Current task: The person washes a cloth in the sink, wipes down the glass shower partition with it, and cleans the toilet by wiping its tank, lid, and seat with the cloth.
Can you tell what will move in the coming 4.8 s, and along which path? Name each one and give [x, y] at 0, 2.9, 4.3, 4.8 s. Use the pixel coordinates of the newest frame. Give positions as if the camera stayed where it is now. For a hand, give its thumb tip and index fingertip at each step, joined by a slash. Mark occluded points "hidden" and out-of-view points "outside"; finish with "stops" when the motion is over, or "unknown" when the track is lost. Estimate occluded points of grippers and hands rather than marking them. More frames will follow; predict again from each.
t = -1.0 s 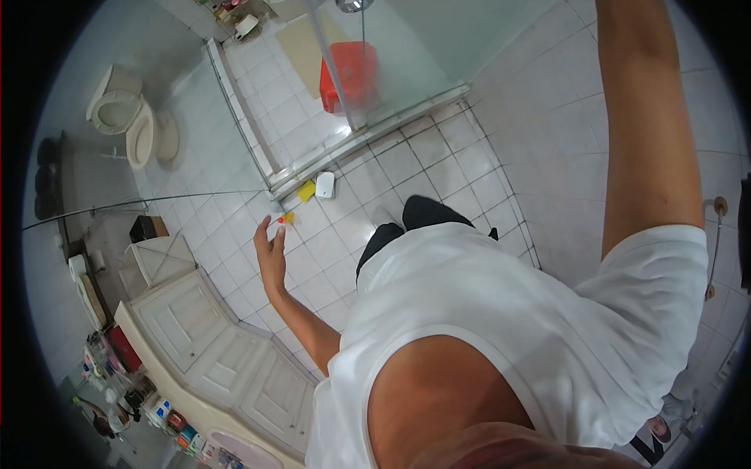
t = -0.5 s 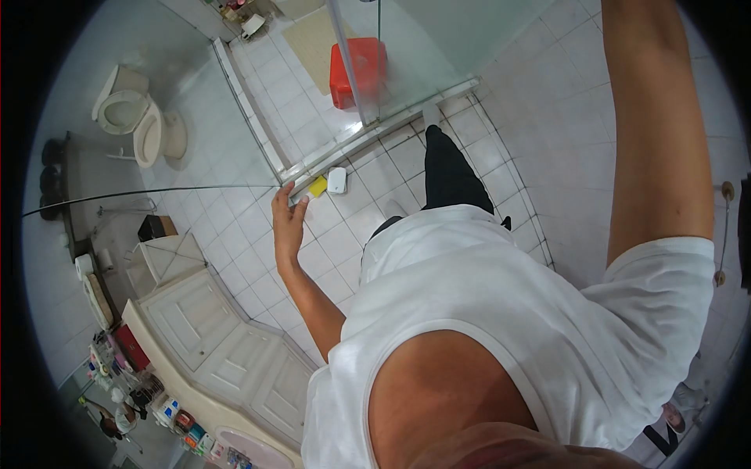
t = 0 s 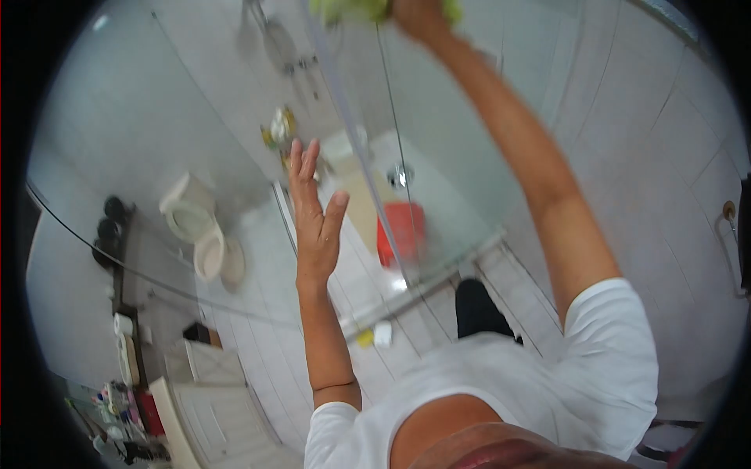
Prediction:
lime green cloth: [375, 9] outside hidden [408, 166]
left hand: [350, 156]/[314, 111] outside outside [413, 179]/[407, 156]
right hand: [377, 11]/[376, 2] outside outside [409, 168]/[410, 150]

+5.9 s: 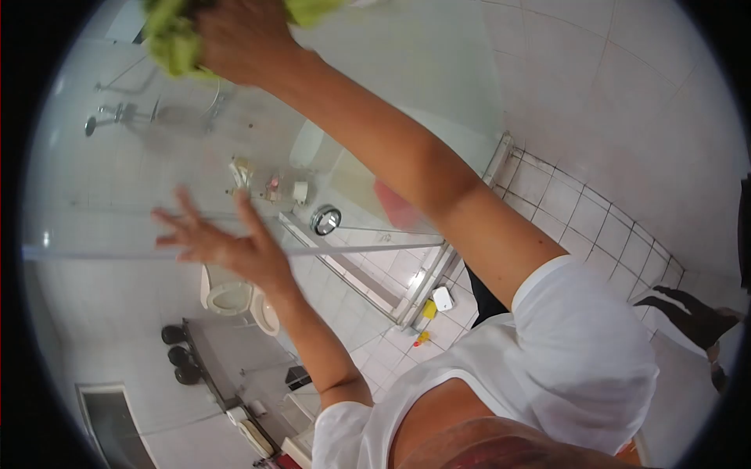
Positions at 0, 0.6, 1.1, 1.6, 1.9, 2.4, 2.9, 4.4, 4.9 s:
lime green cloth: [194, 29] [467, 109] [464, 64] [378, 102] [461, 149] [379, 199] [415, 211] hidden hidden
left hand: [251, 187]/[188, 187] [261, 162]/[187, 193] [257, 167]/[191, 195] [263, 164]/[192, 194] [273, 163]/[197, 195] [277, 165]/[200, 194] [282, 162]/[208, 192] unknown
right hand: [216, 44]/[216, 24] [460, 86]/[456, 91] [451, 50]/[451, 50] [351, 155]/[352, 130] [444, 152]/[442, 151] [379, 215]/[387, 195] [394, 220]/[402, 212] unknown

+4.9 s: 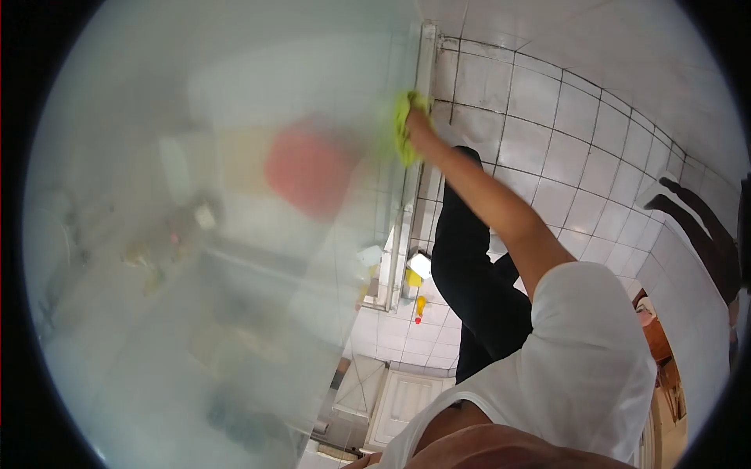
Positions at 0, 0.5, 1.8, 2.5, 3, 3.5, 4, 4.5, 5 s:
lime green cloth: hidden [405, 24] hidden hidden hidden hidden outside [580, 344] [616, 323]

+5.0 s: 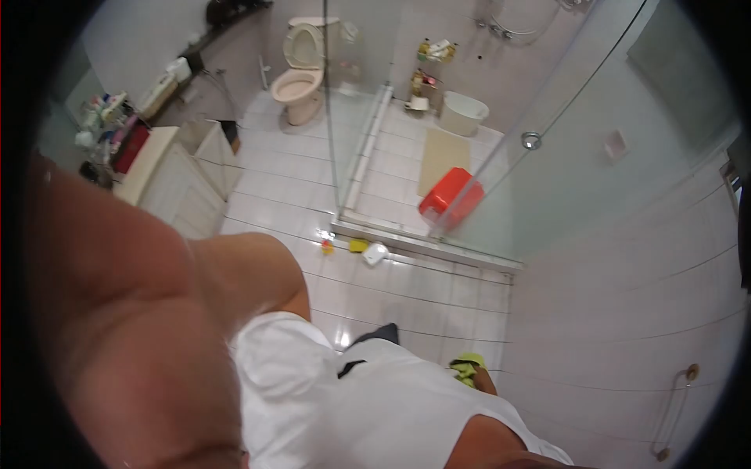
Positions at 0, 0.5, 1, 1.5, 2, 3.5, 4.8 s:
lime green cloth: [466, 368] [417, 372] [365, 372] [247, 305] [187, 312] [127, 364] [91, 397]
right hand: [469, 371]/[472, 365] [408, 377]/[409, 370] [369, 372]/[368, 365] [259, 313]/[256, 304] [189, 308]/[181, 301] unknown

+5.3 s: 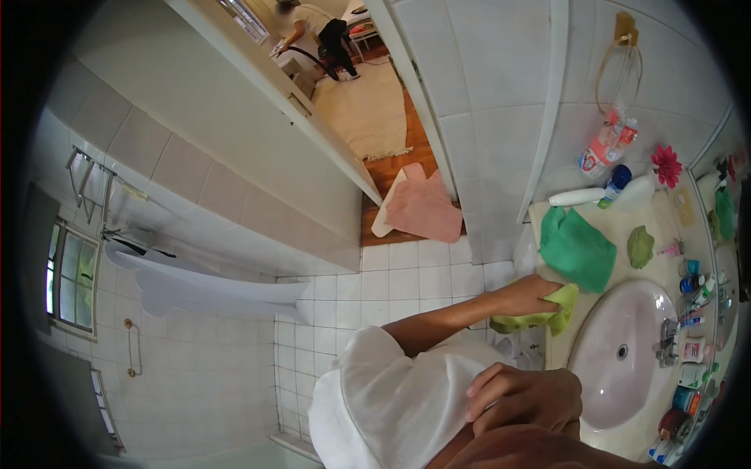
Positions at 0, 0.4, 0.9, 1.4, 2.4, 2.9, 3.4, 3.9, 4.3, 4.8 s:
lime green cloth: [544, 312] [536, 291] [551, 296] [552, 296] [551, 295] [550, 294] [558, 284] [670, 305] [711, 351] [609, 356]
left hand: [560, 309]/[563, 298] [547, 290]/[551, 279] [558, 295]/[565, 283] [559, 295]/[566, 284] [561, 295]/[570, 279] [559, 294]/[569, 279] [570, 284]/[575, 272] [671, 294]/[674, 287] [717, 353]/[720, 339] [629, 351]/[627, 336]
right hand: [561, 451]/[489, 449] [546, 421]/[478, 417] [539, 441]/[503, 418] [581, 410]/[491, 418] [565, 412]/[484, 423] [537, 422]/[509, 408] [641, 353]/[639, 357] [668, 449]/[675, 431] [675, 399]/[689, 396] [673, 354]/[678, 357]

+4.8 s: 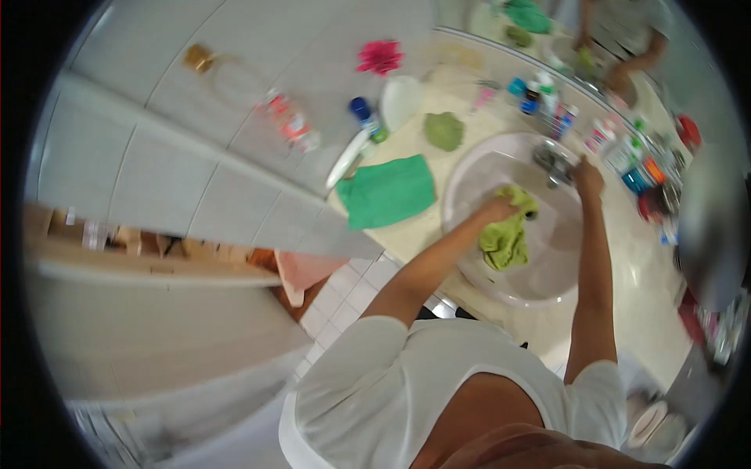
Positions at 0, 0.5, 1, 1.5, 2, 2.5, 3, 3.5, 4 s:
lime green cloth: [507, 232] [528, 219] [530, 224] [535, 223] [536, 221] [538, 223] [529, 232] [536, 225] [529, 220]
left hand: [520, 211]/[510, 200] [550, 210]/[545, 202] [554, 203]/[551, 194] [555, 208]/[553, 201] [549, 197]/[542, 191] [557, 202]/[550, 197] [543, 193]/[542, 194] [550, 193]/[552, 193] [544, 201]/[536, 181]
right hand: [571, 167]/[581, 162] [580, 173]/[574, 168] [587, 178]/[575, 160] [585, 176]/[574, 158] [583, 172]/[574, 158] [583, 170]/[575, 160] [585, 171]/[577, 162] [582, 174]/[577, 160] [551, 215]/[544, 213]

